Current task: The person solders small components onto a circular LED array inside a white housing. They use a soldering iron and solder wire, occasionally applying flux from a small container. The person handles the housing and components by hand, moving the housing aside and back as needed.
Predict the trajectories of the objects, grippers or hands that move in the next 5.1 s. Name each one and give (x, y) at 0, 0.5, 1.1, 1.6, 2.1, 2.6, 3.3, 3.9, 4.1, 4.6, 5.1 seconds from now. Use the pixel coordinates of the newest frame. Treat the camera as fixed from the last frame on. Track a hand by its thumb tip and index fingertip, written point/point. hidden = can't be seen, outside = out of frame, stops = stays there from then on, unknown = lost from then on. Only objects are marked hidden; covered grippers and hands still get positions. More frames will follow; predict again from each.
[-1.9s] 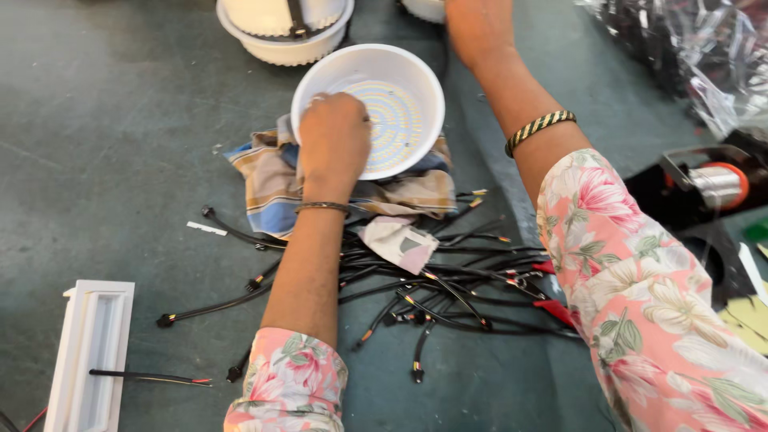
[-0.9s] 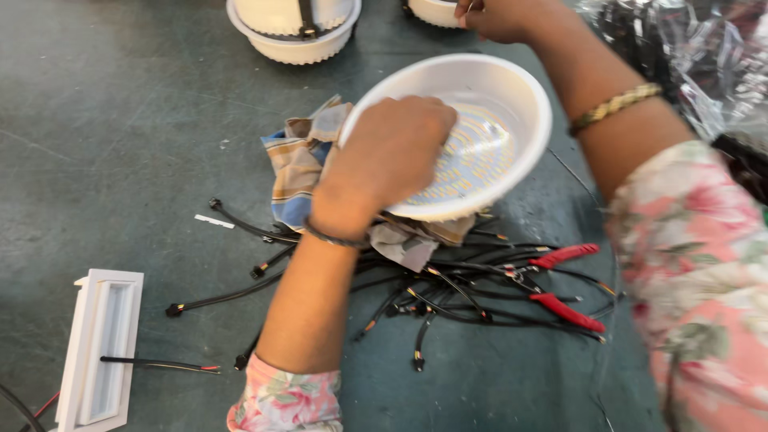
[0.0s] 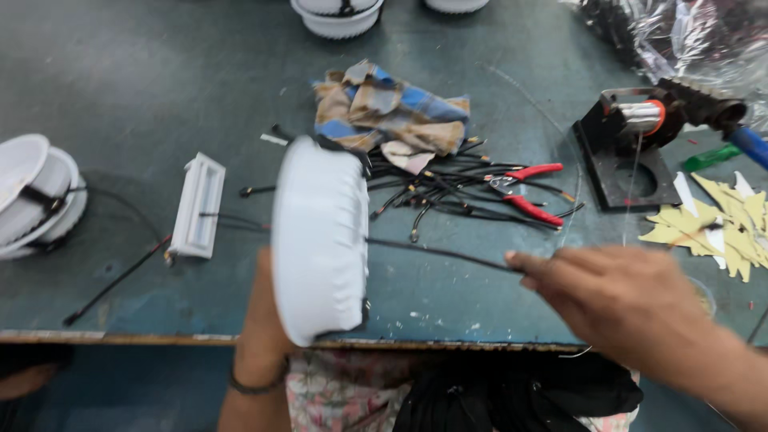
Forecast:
round white LED housing with black cable: (322, 240) (401, 288) (403, 291) (405, 289) (404, 287) (404, 287) (388, 278) (420, 285) (427, 290) (424, 301) (424, 299)
left hand: (336, 266)/(338, 235) (390, 286)/(390, 284) (363, 301)/(375, 281) (368, 300)/(378, 279) (375, 297)/(379, 276) (377, 296)/(382, 275) (385, 290)/(380, 281) (413, 286)/(411, 282) (412, 293)/(412, 289) (413, 298)/(412, 291) (410, 300)/(407, 295)
right hand: (526, 288)/(516, 259) (500, 258)/(493, 250) (402, 296)/(398, 285) (401, 291)/(394, 278) (407, 289)/(400, 280) (408, 284)/(408, 277) (486, 294)/(482, 283) (494, 319)/(489, 302) (486, 321)/(478, 309) (487, 329)/(477, 318) (487, 329)/(477, 316)

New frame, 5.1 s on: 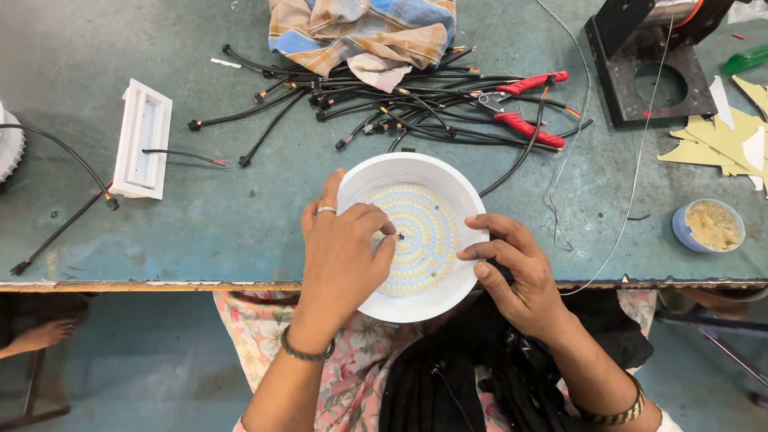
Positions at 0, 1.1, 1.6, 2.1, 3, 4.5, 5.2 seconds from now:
round white LED housing with black cable: (406, 238) (400, 229) (400, 225) (400, 222) (428, 239) (453, 238) (461, 237)
small blue flux container: (708, 226) (708, 226) (708, 226) (708, 226) (708, 226) (486, 237) (476, 230)
left hand: (390, 239)/(386, 234) (384, 240)/(399, 239) (400, 239)/(397, 229) (403, 232)/(392, 225) (418, 242)/(414, 238) (441, 238)/(437, 230) (446, 235)/(437, 227)
right hand: (475, 267)/(465, 254) (475, 250)/(465, 244) (479, 244)/(466, 238) (476, 244)/(469, 238) (666, 268)/(668, 268) (493, 266)/(508, 175) (487, 260)/(503, 162)

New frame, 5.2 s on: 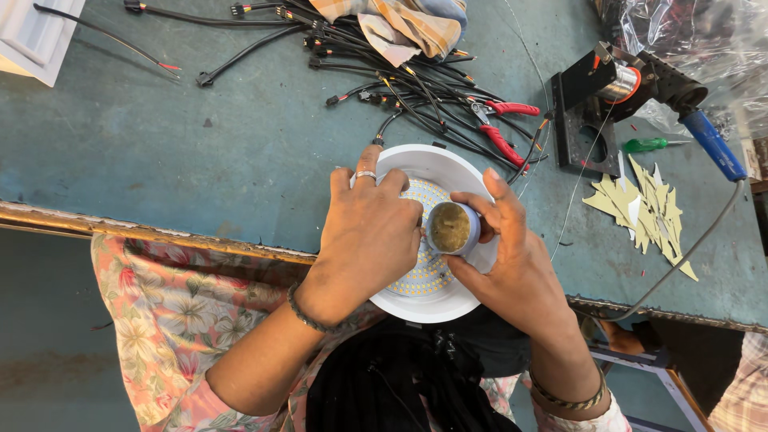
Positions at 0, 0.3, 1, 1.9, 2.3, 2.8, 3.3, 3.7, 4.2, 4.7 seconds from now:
round white LED housing with black cable: (425, 234) (425, 234) (422, 236) (420, 236) (415, 234) (408, 237) stops
small blue flux container: (452, 228) (453, 227) (453, 230) (453, 240) (486, 239) (578, 256) (574, 268) (570, 269) (566, 265) (562, 263)
left hand: (412, 229)/(403, 220) (412, 229)/(404, 221) (409, 232)/(404, 222) (409, 232)/(404, 221) (411, 232)/(404, 220) (400, 234)/(392, 230) (388, 230)/(383, 229) stops
right hand: (446, 260)/(496, 171) (447, 255)/(493, 171) (444, 260)/(491, 175) (444, 270)/(486, 183) (469, 271)/(546, 182) (541, 277)/(653, 240) (542, 285)/(638, 256) (540, 286)/(633, 258) (535, 283)/(628, 252) (532, 281)/(624, 250)

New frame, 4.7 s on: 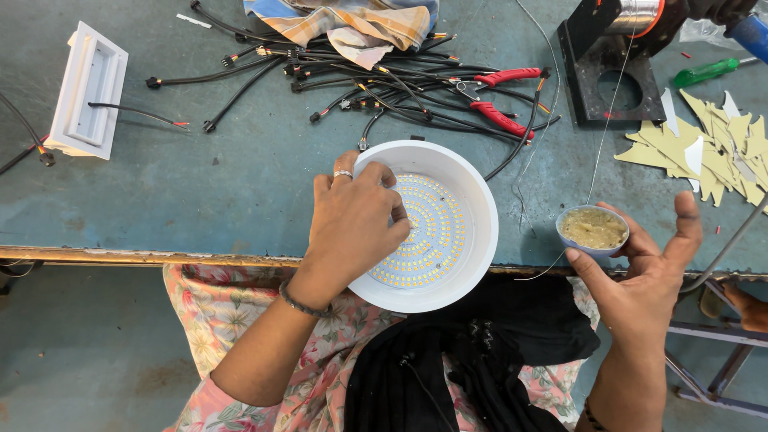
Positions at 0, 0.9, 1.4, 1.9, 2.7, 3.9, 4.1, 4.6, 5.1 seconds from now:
round white LED housing with black cable: (414, 227) (415, 223) (416, 220) (411, 215) (393, 229) (394, 233) (396, 232) (418, 228) (424, 228)
small blue flux container: (592, 230) (570, 203) stops
blue-handled soldering iron: (742, 28) (742, 28) outside (752, 146) (698, 304) (665, 289) (715, 293) (687, 267) (530, 249)
left hand: (400, 224)/(394, 226) (402, 224)/(397, 222) (403, 222)/(397, 219) (399, 217)/(394, 218) (394, 227)/(384, 218) (393, 227)/(385, 221) (393, 229)/(386, 223) (406, 220)/(398, 214) (404, 216)/(402, 211)
right hand: (572, 255)/(677, 203) (586, 212)/(671, 157) (764, 37)/(749, 56) outside (714, 299)/(711, 302) (687, 282)/(682, 283) (740, 288)/(713, 287) (729, 262)/(711, 260) (548, 243)/(558, 242)

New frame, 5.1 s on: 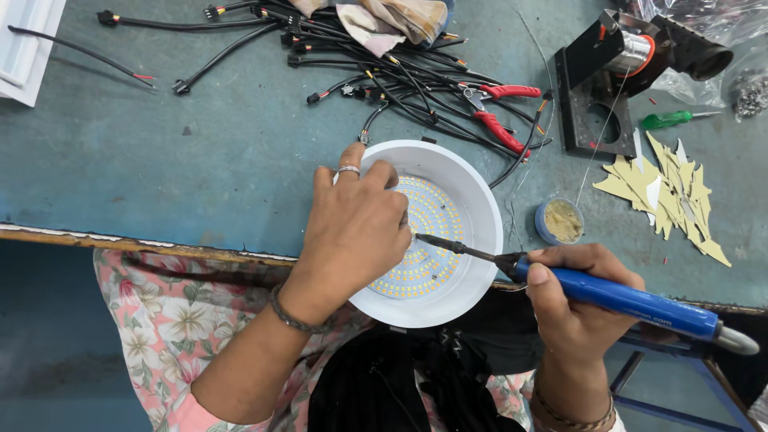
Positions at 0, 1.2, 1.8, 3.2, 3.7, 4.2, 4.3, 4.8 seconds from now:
round white LED housing with black cable: (413, 234) (414, 233) (415, 232) (412, 232) (405, 227) (396, 224) stops
blue-handled soldering iron: (530, 271) (517, 265) (527, 262) (571, 237) (503, 188) (492, 182) (491, 183) (487, 190)
left hand: (394, 220)/(390, 214) (396, 220)/(392, 213) (396, 219)/(392, 212) (397, 219)/(391, 212) (396, 221)/(391, 210) (373, 236)/(379, 226) stops
right hand: (538, 263)/(544, 263) (520, 257)/(528, 250) (534, 255)/(543, 255) (589, 241)/(591, 231) (486, 218)/(498, 199) (474, 211)/(485, 191) (472, 211)/(483, 193) (470, 216)/(480, 197)

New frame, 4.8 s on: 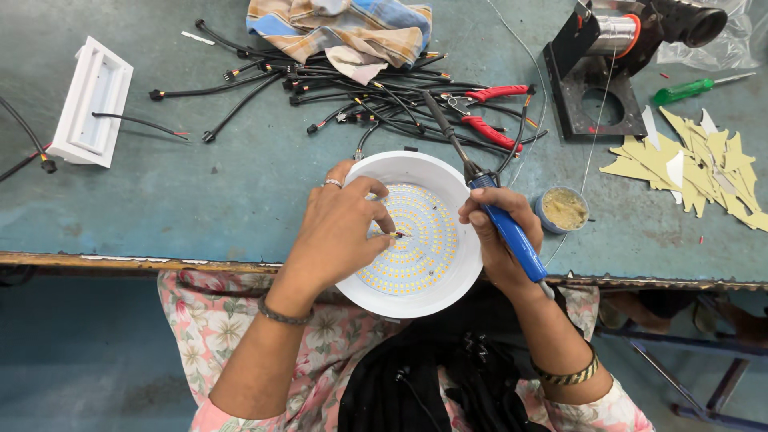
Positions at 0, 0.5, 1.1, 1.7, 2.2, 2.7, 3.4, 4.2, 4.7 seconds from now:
blue-handled soldering iron: (484, 187) (482, 191) (480, 191) (482, 188) (478, 188) (468, 187) (473, 193) (657, 217) (628, 208)
left hand: (383, 242)/(386, 233) (382, 239)/(390, 235) (381, 233)/(384, 228) (384, 230)/(389, 226) (387, 251)/(391, 245) (390, 242)/(392, 234) (382, 244)/(387, 238) (400, 243)/(391, 242) (396, 243)/(394, 236)
right hand: (471, 214)/(478, 195) (468, 218)/(477, 199) (466, 217)/(473, 199) (469, 213)/(477, 196) (465, 216)/(473, 198) (455, 216)/(462, 196) (459, 220)/(467, 201) (578, 237)/(640, 221) (545, 246)/(614, 212)

